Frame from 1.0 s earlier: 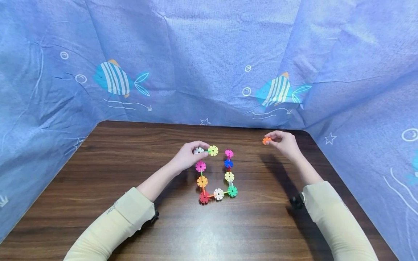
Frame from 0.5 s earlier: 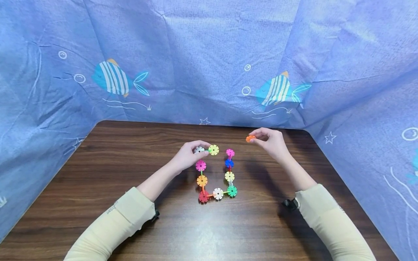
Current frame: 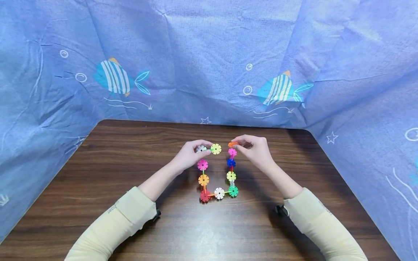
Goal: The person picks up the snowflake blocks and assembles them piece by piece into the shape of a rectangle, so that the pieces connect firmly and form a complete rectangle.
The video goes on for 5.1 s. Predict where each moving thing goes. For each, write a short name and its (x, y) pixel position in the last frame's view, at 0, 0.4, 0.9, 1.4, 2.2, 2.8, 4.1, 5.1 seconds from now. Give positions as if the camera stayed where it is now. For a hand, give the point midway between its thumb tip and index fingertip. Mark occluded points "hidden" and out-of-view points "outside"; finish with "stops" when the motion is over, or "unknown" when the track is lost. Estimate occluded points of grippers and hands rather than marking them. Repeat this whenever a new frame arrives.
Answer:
orange snowflake block: (233, 144) (226, 149) (225, 150) (226, 151) (225, 151) (226, 151) (223, 151) (220, 154)
right hand: (233, 145) (227, 149) (224, 150) (226, 151) (225, 152) (226, 150) (229, 154) (227, 151)

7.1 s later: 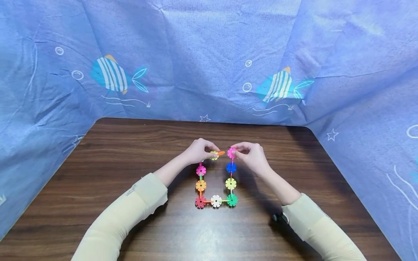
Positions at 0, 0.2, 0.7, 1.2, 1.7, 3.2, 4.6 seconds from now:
multicolored snowflake block frame: (216, 178) (216, 178) (215, 179) (214, 178) (214, 178) (212, 177) (226, 153)
orange snowflake block: (221, 154) (222, 152) (221, 155) (221, 155) (221, 155) (221, 155) (243, 138)
left hand: (219, 155) (220, 154) (220, 156) (220, 156) (220, 156) (221, 156) (198, 164)
right hand: (232, 151) (231, 151) (230, 152) (229, 152) (230, 152) (228, 152) (251, 137)

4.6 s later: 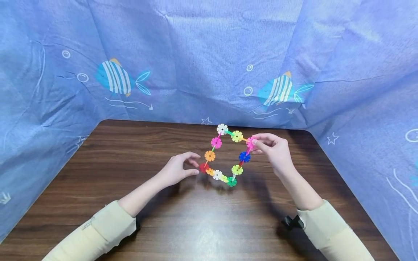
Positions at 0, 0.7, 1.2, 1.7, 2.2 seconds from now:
multicolored snowflake block frame: (227, 155) (222, 148) (214, 151) (212, 155) (212, 160)
orange snowflake block: (244, 140) (246, 142) (237, 154) (234, 159) (232, 166)
left hand: (199, 165) (191, 146) (187, 137) (190, 143) (192, 146)
right hand: (252, 139) (252, 149) (241, 163) (236, 168) (234, 174)

